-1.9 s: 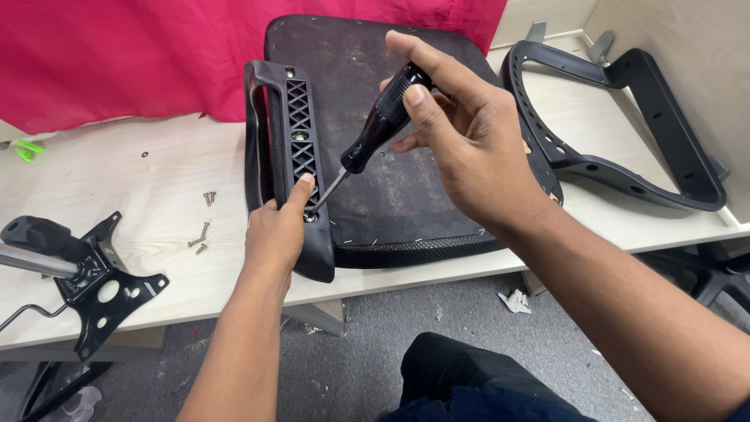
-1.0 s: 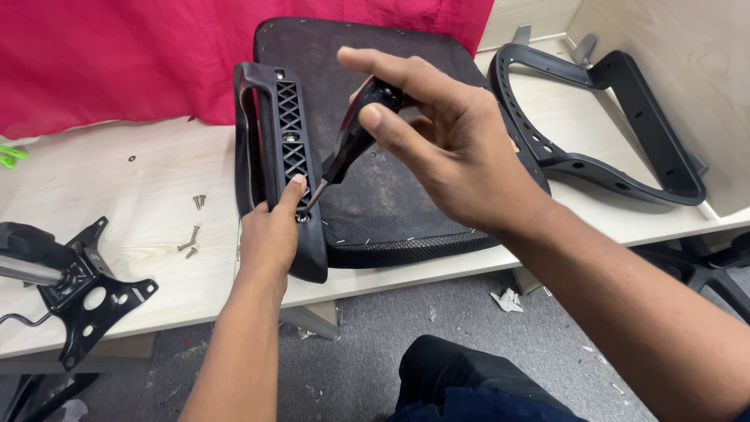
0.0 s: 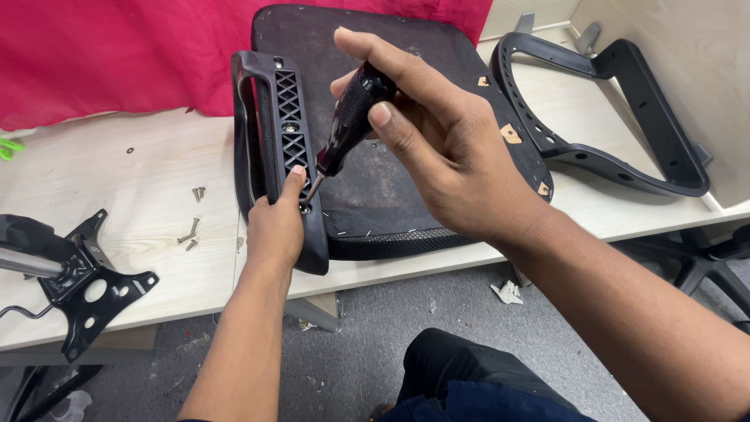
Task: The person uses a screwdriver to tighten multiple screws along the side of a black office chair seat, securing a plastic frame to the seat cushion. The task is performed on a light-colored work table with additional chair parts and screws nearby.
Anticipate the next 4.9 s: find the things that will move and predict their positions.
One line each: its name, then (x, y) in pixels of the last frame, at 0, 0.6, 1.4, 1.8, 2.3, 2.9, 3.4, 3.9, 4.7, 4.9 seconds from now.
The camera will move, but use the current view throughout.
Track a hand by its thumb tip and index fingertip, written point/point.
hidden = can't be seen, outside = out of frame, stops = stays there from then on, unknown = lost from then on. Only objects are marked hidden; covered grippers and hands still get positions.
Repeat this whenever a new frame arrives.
left hand: (299, 168)/(291, 197) (301, 166)/(294, 198) (301, 165)/(287, 202) (297, 167)/(293, 205) (300, 166)/(287, 205) (299, 165)/(289, 204) (298, 165)/(291, 204) (299, 165)/(290, 204) (297, 162)/(281, 206) (309, 152)/(292, 192)
right hand: (372, 120)/(351, 39) (371, 115)/(357, 53) (351, 105)/(337, 42) (352, 109)/(330, 46) (347, 115)/(328, 50) (364, 113)/(348, 35) (352, 114)/(337, 54) (337, 116)/(326, 50) (342, 114)/(329, 62) (354, 116)/(336, 56)

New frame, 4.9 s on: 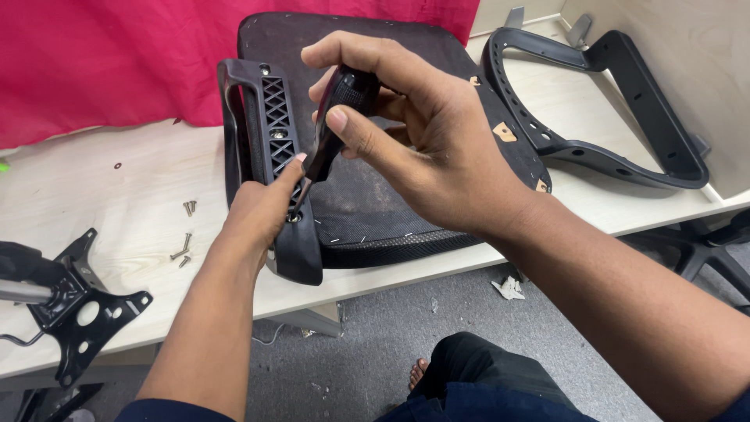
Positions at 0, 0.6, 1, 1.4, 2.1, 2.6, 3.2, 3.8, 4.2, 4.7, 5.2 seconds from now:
black-handled screwdriver: (327, 138) (335, 126) (330, 132) (350, 132) (370, 158) (343, 135) (322, 147) (320, 160) (320, 155) (314, 143) (299, 152)
left hand: (302, 160)/(287, 199) (304, 148)/(290, 184) (303, 151)/(299, 181) (306, 154)/(297, 184) (313, 167)/(312, 184) (311, 164)/(307, 182) (308, 164)/(305, 187) (303, 192)/(276, 212) (296, 187)/(298, 205) (297, 177)/(291, 201) (297, 181)/(282, 211)
right hand: (341, 127)/(320, 66) (353, 118)/(331, 40) (339, 123)/(310, 47) (347, 124)/(352, 106) (388, 176)/(356, 151) (358, 157)/(337, 134) (328, 157)/(338, 136) (347, 150)/(355, 156) (350, 155)/(344, 149) (338, 145)/(333, 132) (328, 140)/(352, 141)

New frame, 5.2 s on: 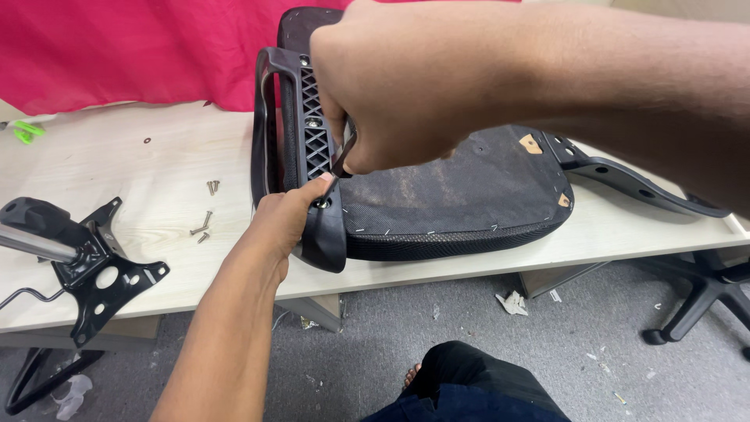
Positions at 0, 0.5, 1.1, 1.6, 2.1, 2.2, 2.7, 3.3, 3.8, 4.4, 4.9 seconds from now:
black-handled screwdriver: (346, 150) (356, 140) (358, 174) (351, 172) (342, 168) (344, 162) (348, 184) (334, 194) (348, 161) (351, 168) (347, 185)
right hand: (376, 141)/(399, 144) (360, 154)/(364, 136) (369, 152)/(377, 140) (373, 141)/(391, 143) (373, 160)/(386, 152) (373, 162)/(386, 154) (395, 139)/(407, 122) (364, 144)/(366, 130) (373, 157)/(391, 126) (370, 129)/(392, 111) (391, 134)/(406, 132)

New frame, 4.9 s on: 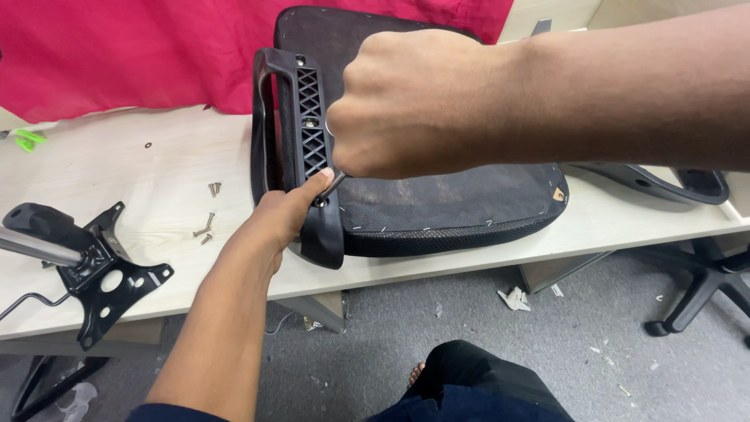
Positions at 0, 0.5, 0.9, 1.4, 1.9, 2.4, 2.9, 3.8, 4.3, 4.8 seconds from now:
black-handled screwdriver: (340, 178) (340, 163) (343, 160) (356, 147) (356, 161) (345, 163) (326, 164) (340, 161) (339, 170) (328, 176)
left hand: (329, 176)/(299, 205) (327, 178)/(295, 208) (328, 178)/(288, 210) (329, 174)/(289, 206) (329, 176)/(290, 209) (325, 177)/(290, 211) (325, 169)/(303, 212) (330, 137)/(320, 178) (328, 142)/(316, 179) (326, 147)/(321, 179)
right hand: (381, 128)/(395, 125) (360, 149)/(375, 117) (367, 164)/(384, 125) (388, 131)/(423, 111) (374, 143)/(384, 120) (369, 164)/(399, 149) (346, 117)/(381, 105) (367, 141)/(397, 114) (354, 147)/(375, 119) (345, 145)/(353, 129)

